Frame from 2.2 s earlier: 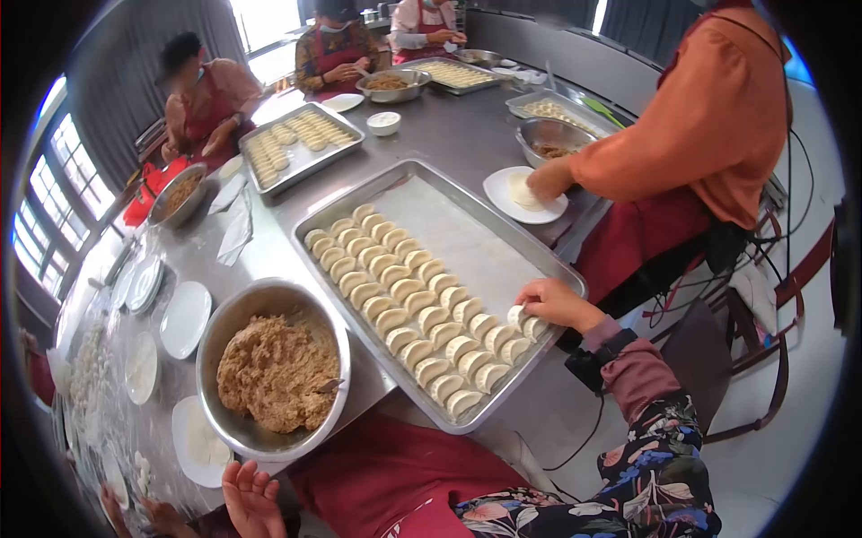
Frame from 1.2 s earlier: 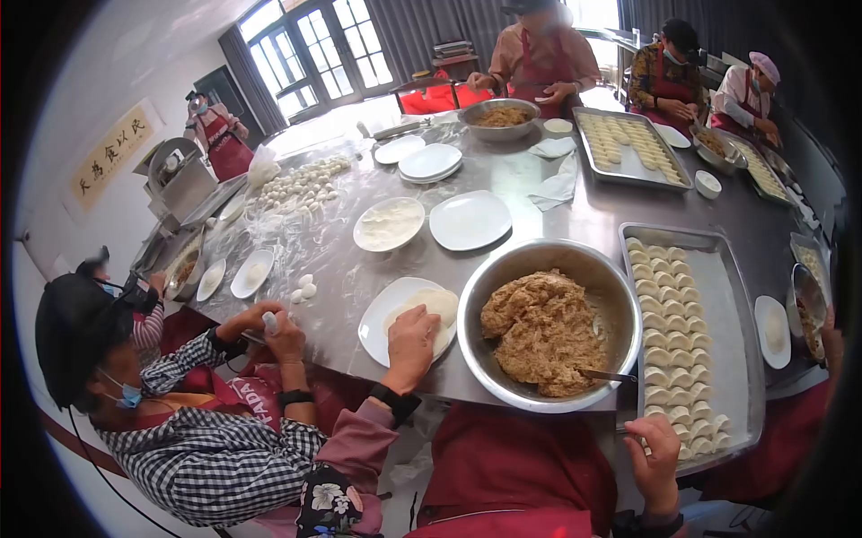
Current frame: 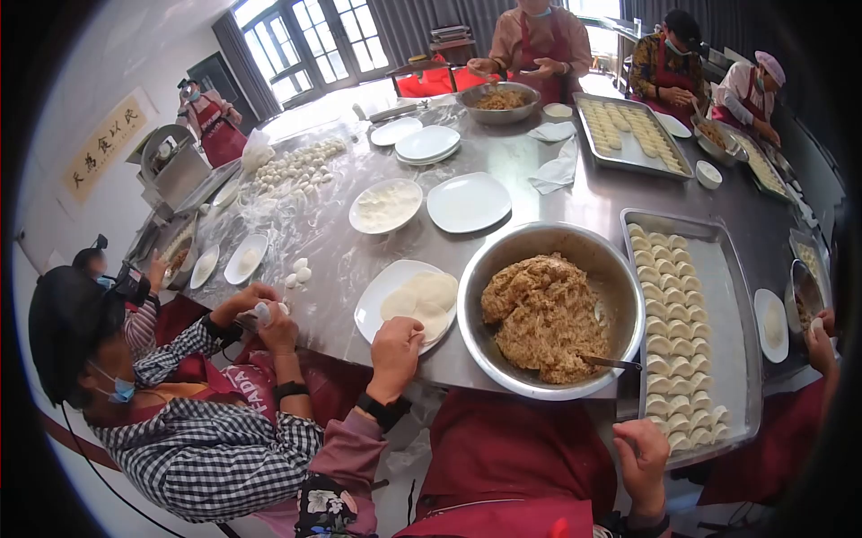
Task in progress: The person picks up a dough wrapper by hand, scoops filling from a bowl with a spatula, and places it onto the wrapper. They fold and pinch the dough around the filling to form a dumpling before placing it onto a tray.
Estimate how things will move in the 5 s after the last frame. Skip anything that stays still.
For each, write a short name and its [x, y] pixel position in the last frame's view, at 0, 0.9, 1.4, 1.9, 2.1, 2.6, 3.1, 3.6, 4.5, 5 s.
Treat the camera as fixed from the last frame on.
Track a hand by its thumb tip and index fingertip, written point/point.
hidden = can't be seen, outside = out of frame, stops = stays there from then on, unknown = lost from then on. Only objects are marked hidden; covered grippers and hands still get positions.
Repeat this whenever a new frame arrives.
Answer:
round dough wrapper, filled and folded: [430, 328] [434, 323] [426, 321] [421, 331] [415, 334] [394, 353] [388, 315] [408, 337] [427, 384] [407, 393]
flat metal spatula: [613, 363] [613, 363] [613, 363] [613, 363] [613, 363] [613, 363] [613, 363] [613, 363] [640, 337] [622, 362]
left hand: [420, 338]/[419, 331] [440, 316]/[443, 314] [441, 314]/[441, 310] [428, 320]/[429, 314] [425, 321]/[427, 314] [383, 346]/[389, 331] [345, 340]/[392, 321] [390, 326]/[397, 317] [401, 376]/[410, 363] [377, 392]/[400, 380]
right hand: [616, 442]/[620, 431] [610, 446]/[608, 437] [601, 449]/[599, 440] [602, 451]/[600, 442] [600, 453]/[597, 444] [590, 454]/[588, 445] [586, 455]/[586, 445] [641, 408]/[650, 388] [662, 335]/[659, 333] [638, 352]/[634, 353]

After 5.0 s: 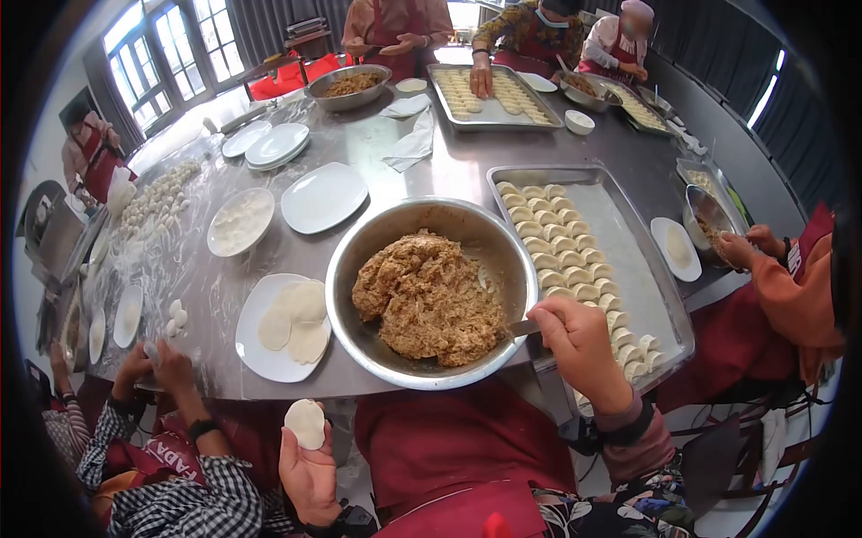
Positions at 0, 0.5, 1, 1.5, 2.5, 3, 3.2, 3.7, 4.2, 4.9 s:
round dough wrapper, filled and folded: [304, 424] [318, 417] [406, 362] [395, 371] [328, 392] [346, 392] [380, 379] [406, 371] [394, 382] [411, 395]
flat metal spatula: [523, 328] [536, 326] [478, 354] [438, 401] [521, 335] [513, 322] [505, 320] [454, 401] [466, 378] [473, 370]
left hand: [280, 427]/[299, 407] [288, 423]/[308, 399] [357, 367]/[398, 338] [339, 372]/[392, 344] [289, 401]/[316, 374] [305, 401]/[331, 374] [327, 386]/[366, 355] [345, 374]/[396, 343] [334, 384]/[381, 354] [357, 393]/[403, 367]
right hand: [538, 315]/[534, 316] [571, 311]/[554, 316] [538, 371]/[526, 358] [481, 442]/[458, 434] [553, 321]/[541, 321] [545, 320]/[532, 315] [552, 339]/[544, 325] [494, 442]/[479, 439] [535, 359]/[516, 357] [535, 345]/[517, 346]

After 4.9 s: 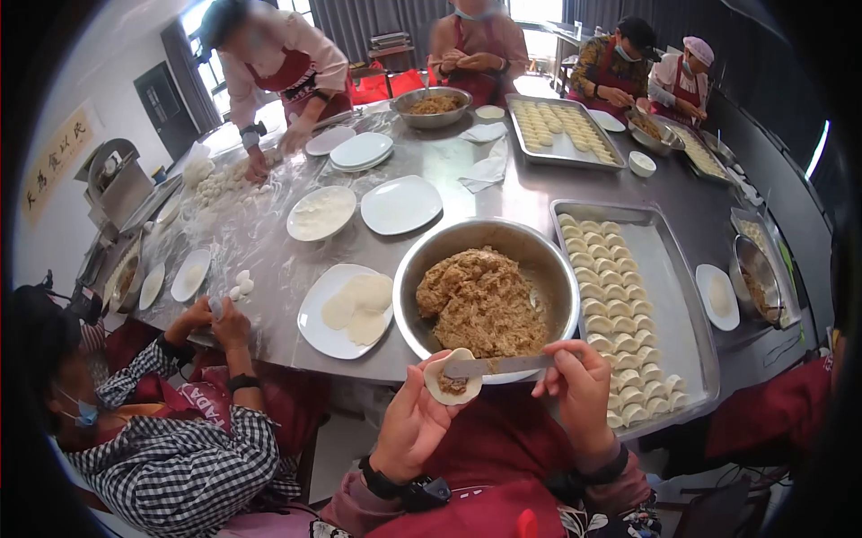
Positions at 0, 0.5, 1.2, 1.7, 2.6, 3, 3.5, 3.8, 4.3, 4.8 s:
round dough wrapper, filled and folded: [453, 377] [448, 378] [433, 397] [505, 403] [490, 416] [479, 404] [481, 404] [482, 406] [485, 410] [481, 413]
flat metal spatula: [509, 364] [500, 381] [542, 341] stops
left hand: [408, 365]/[451, 354] [402, 367]/[442, 353] [384, 387]/[424, 378] [453, 396]/[498, 386] [500, 432]/[499, 397] [483, 419]/[482, 383] [486, 415]/[482, 385] [486, 419]/[485, 390] stops
right hand: [565, 351]/[550, 351] [550, 373]/[537, 368] [556, 344]/[554, 339] [515, 435]/[517, 425] [506, 413]/[510, 406] [511, 412]/[509, 399] [499, 412]/[509, 401] [502, 415]/[513, 399] [509, 412]/[514, 402] [499, 421]/[505, 410]

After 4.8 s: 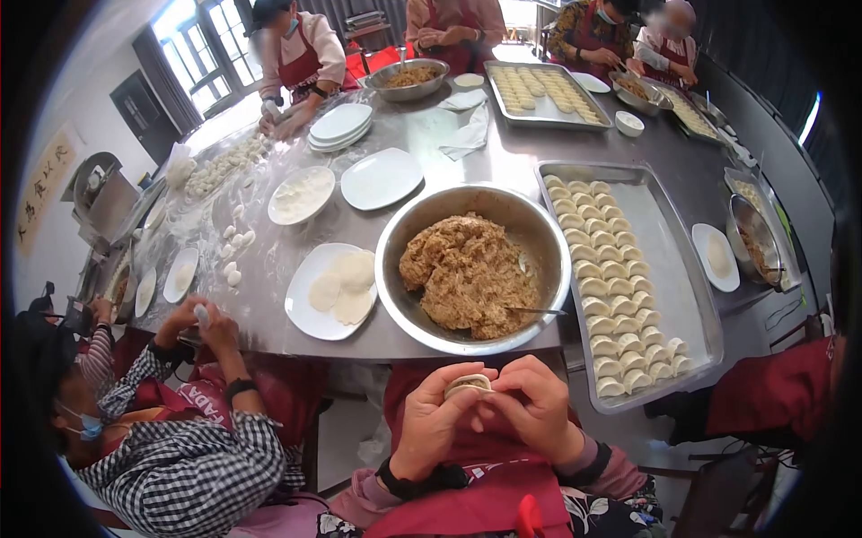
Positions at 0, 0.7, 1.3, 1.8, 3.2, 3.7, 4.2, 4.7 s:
round dough wrapper, filled and folded: [470, 387] [473, 388] [473, 386] [484, 390] [475, 388] [477, 391] [478, 391] [420, 366]
left hand: [472, 389]/[477, 364] [471, 392]/[475, 363] [471, 395]/[471, 357] [483, 405]/[486, 372] [476, 396]/[483, 366] [473, 390]/[467, 352] [479, 394]/[483, 364] [421, 369]/[419, 341]
right hand: [489, 395]/[495, 383] [487, 395]/[494, 388] [488, 391]/[496, 382] [490, 387]/[500, 378] [486, 386]/[489, 382] [486, 386]/[488, 380] [484, 387]/[490, 379] [564, 326]/[569, 292]

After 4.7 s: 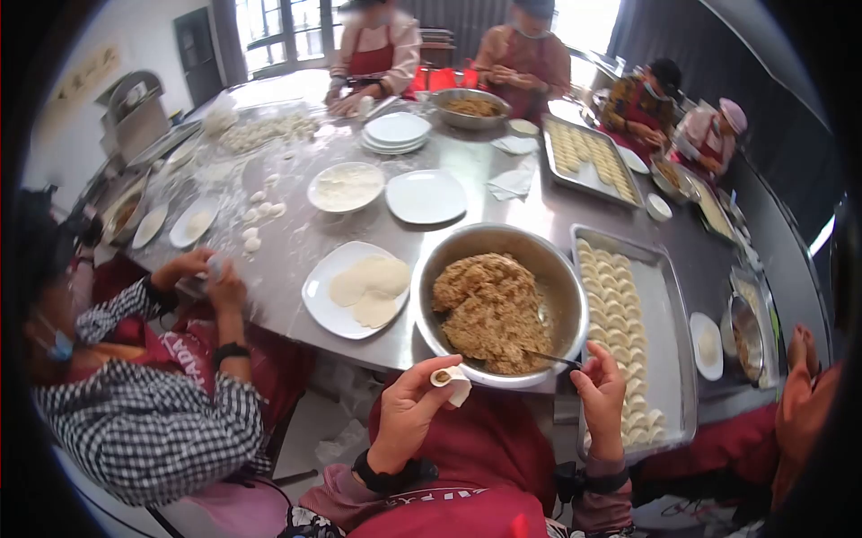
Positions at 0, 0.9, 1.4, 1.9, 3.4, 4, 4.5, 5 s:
round dough wrapper, filled and folded: [450, 383] [453, 385] [460, 385] [462, 394] [476, 404] [472, 391] [480, 399] [486, 396]
flat metal spatula: [555, 359] [564, 396] [536, 404] [541, 405] [560, 362] [556, 396] stops
left hand: [451, 387]/[455, 361] [454, 387]/[457, 364] [448, 391]/[463, 367] [455, 395]/[467, 373] [473, 401]/[478, 376] [467, 392]/[475, 365] [470, 397]/[483, 372] [471, 396]/[493, 367]
right hand: [575, 376]/[586, 347] [611, 393]/[607, 389] [569, 404]/[573, 399] [574, 402]/[575, 400] [579, 366]/[572, 363] [598, 393]/[593, 392] stops

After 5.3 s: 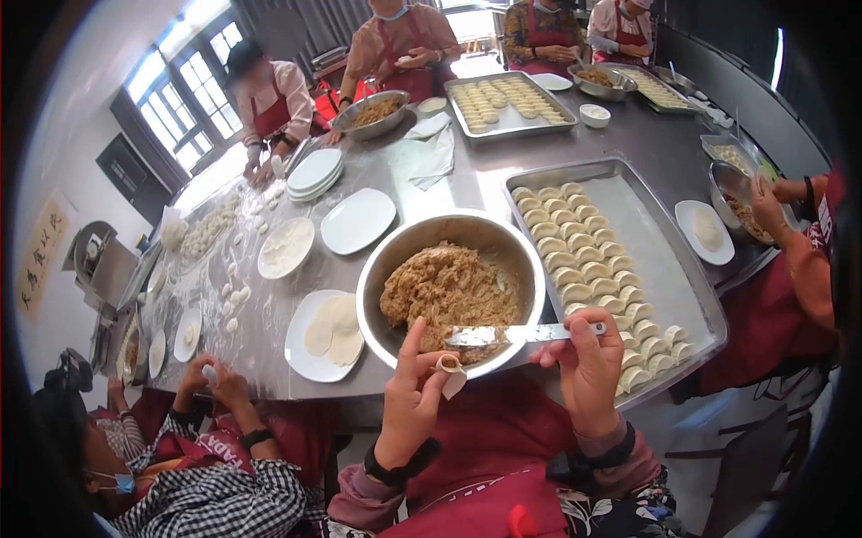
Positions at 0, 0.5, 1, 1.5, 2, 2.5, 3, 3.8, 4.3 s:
round dough wrapper, filled and folded: [451, 373] [443, 393] [462, 400] [469, 408] [470, 414] [472, 411] [477, 412] [481, 427] [467, 425]
left hand: [442, 373]/[421, 324] [438, 393]/[440, 368] [460, 406]/[458, 375] [469, 409]/[469, 379] [470, 413]/[472, 385] [471, 418]/[462, 377] [472, 421]/[471, 386] [475, 427]/[474, 396] [471, 425]/[464, 403]
right hand: [582, 319]/[574, 319] [525, 329]/[520, 326] [463, 412]/[469, 387] [473, 403]/[474, 393] [473, 409]/[476, 400] [471, 404]/[472, 394] [473, 412]/[478, 400] [471, 428]/[456, 413] [470, 424]/[458, 412]

